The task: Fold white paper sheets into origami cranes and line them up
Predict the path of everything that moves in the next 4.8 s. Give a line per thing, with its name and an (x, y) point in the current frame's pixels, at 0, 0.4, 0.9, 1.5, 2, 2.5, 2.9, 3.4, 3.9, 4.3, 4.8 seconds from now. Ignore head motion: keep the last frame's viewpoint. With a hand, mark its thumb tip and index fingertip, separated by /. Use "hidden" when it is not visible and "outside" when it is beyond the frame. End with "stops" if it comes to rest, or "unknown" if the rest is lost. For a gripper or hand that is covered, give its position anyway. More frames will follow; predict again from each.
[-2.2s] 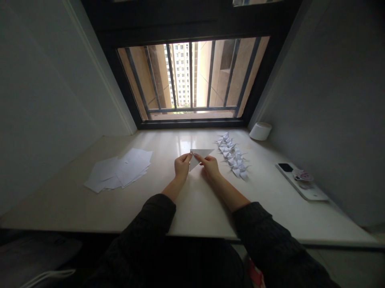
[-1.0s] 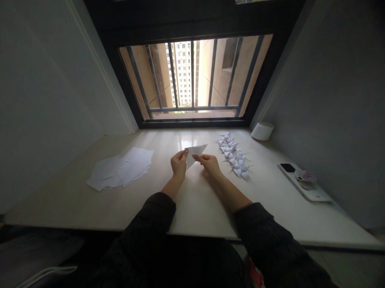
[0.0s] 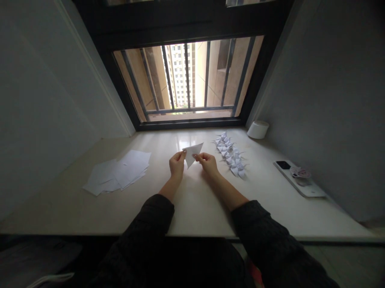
left hand: (186, 150)/(187, 154) (194, 156)/(193, 161) (196, 156)/(192, 163) (194, 156)/(191, 162) (195, 157)/(191, 164) (190, 157)/(186, 158) (192, 156)/(190, 153) (189, 153)/(189, 153) (177, 148)/(177, 148) (181, 149)/(181, 152) (180, 149)/(182, 152)
right hand: (195, 155)/(197, 161) (198, 153)/(198, 156) (206, 148)/(205, 151) (210, 146)/(209, 149) (216, 145)/(212, 149) (196, 160)/(199, 159) (197, 155)/(197, 160) (193, 159)/(194, 163) (190, 161)/(194, 168) (200, 153)/(201, 158) (202, 152)/(202, 157)

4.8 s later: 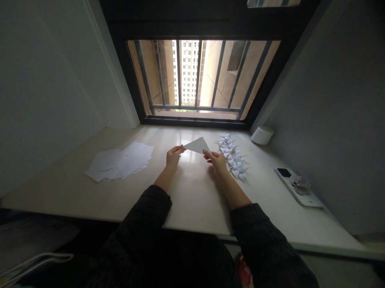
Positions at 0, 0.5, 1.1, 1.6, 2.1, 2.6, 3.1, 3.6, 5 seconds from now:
white paper sheet: (199, 146) (195, 150) (193, 151) (191, 151) (193, 148) (196, 147) (195, 144) (196, 144) (196, 149)
left hand: (184, 145)/(185, 148) (191, 150)/(191, 143) (188, 146)/(186, 148) (188, 147)/(188, 151) (182, 144)/(181, 147) (183, 145)/(183, 148) (182, 143)/(181, 148) (186, 145)/(183, 148) (191, 149)/(188, 144)
right hand: (205, 151)/(204, 155) (199, 155)/(200, 159) (200, 154)/(198, 151) (198, 156)/(198, 153) (207, 150)/(207, 154) (210, 148)/(209, 151) (208, 148)/(210, 153) (208, 149)/(210, 153) (204, 153)/(204, 149)

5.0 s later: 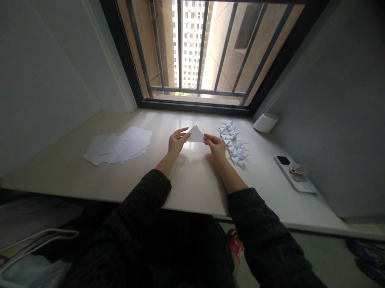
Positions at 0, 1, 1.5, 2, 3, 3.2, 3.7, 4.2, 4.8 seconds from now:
left hand: (190, 134)/(188, 129) (194, 138)/(193, 132) (194, 137)/(193, 133) (190, 135)/(188, 131) (195, 135)/(195, 135) (193, 134)/(193, 135) (191, 133)/(192, 133) (191, 134)/(190, 135) (199, 137)/(199, 140)
right hand: (204, 139)/(205, 135) (199, 140)/(200, 133) (200, 141)/(200, 134) (201, 138)/(208, 131) (198, 138)/(198, 143) (196, 140)/(197, 145) (195, 142)/(196, 147) (191, 145)/(193, 148) (199, 138)/(198, 143)

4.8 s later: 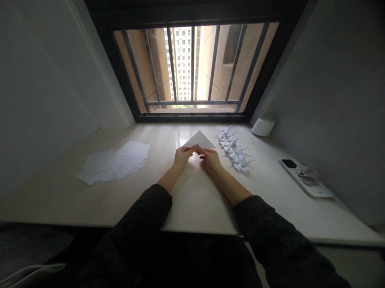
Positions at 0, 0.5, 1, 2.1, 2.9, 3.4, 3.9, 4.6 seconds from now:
white paper sheet: (199, 141) (198, 140) (197, 141) (189, 140) (196, 140) (192, 142) (190, 142) (189, 143)
left hand: (198, 146)/(198, 149) (196, 145)/(197, 148) (195, 145)/(195, 148) (188, 141)/(187, 144) (195, 144)/(195, 146) (180, 138)/(181, 141) (174, 139)/(178, 142) (171, 141)/(176, 143)
right hand: (198, 147)/(198, 152) (197, 147)/(197, 151) (197, 147)/(197, 151) (204, 143)/(200, 148) (198, 147)/(198, 152) (194, 150)/(195, 155) (193, 150)/(194, 155) (191, 151)/(192, 156)

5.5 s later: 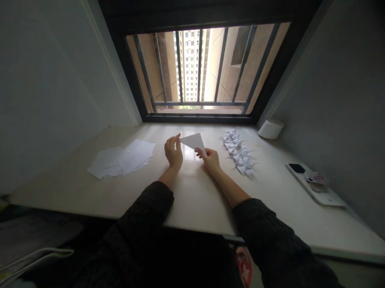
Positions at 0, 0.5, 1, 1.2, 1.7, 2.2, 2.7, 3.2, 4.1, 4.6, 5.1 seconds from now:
left hand: (180, 140)/(181, 135) (188, 143)/(188, 137) (190, 143)/(189, 142) (189, 141)/(189, 141) (191, 143)/(189, 145) (185, 137)/(185, 142) (190, 140)/(189, 145) (190, 139)/(190, 144) (192, 140)/(189, 139) stops
right hand: (197, 149)/(196, 153) (198, 148)/(195, 156) (199, 147)/(197, 155) (199, 147)/(196, 154) (196, 152)/(201, 139) (202, 145)/(202, 148) (208, 142)/(207, 144) (210, 141)/(208, 145) (208, 141)/(209, 146) (207, 142)/(212, 140) (209, 142)/(209, 143)

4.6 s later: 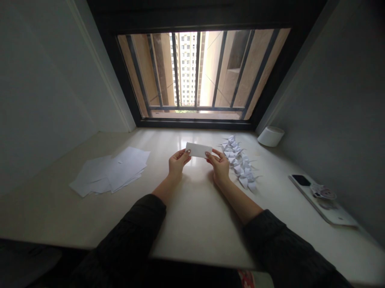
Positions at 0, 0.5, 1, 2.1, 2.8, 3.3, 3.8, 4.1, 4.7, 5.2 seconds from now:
left hand: (190, 151)/(187, 150) (189, 151)/(187, 150) (189, 151)/(187, 151) (197, 156)/(196, 156) (196, 154)/(195, 154) (197, 154)/(196, 156) (194, 153)/(193, 155) (192, 152)/(191, 154) (193, 154)/(191, 154) (199, 159)/(198, 159)
right hand: (207, 153)/(212, 150) (209, 153)/(208, 153) (210, 152)/(208, 154) (209, 153)/(208, 155) (199, 158)/(199, 158) (200, 158)/(201, 162) (204, 155)/(205, 160) (204, 155)/(201, 159) (200, 158)/(200, 161) (202, 157)/(201, 161)

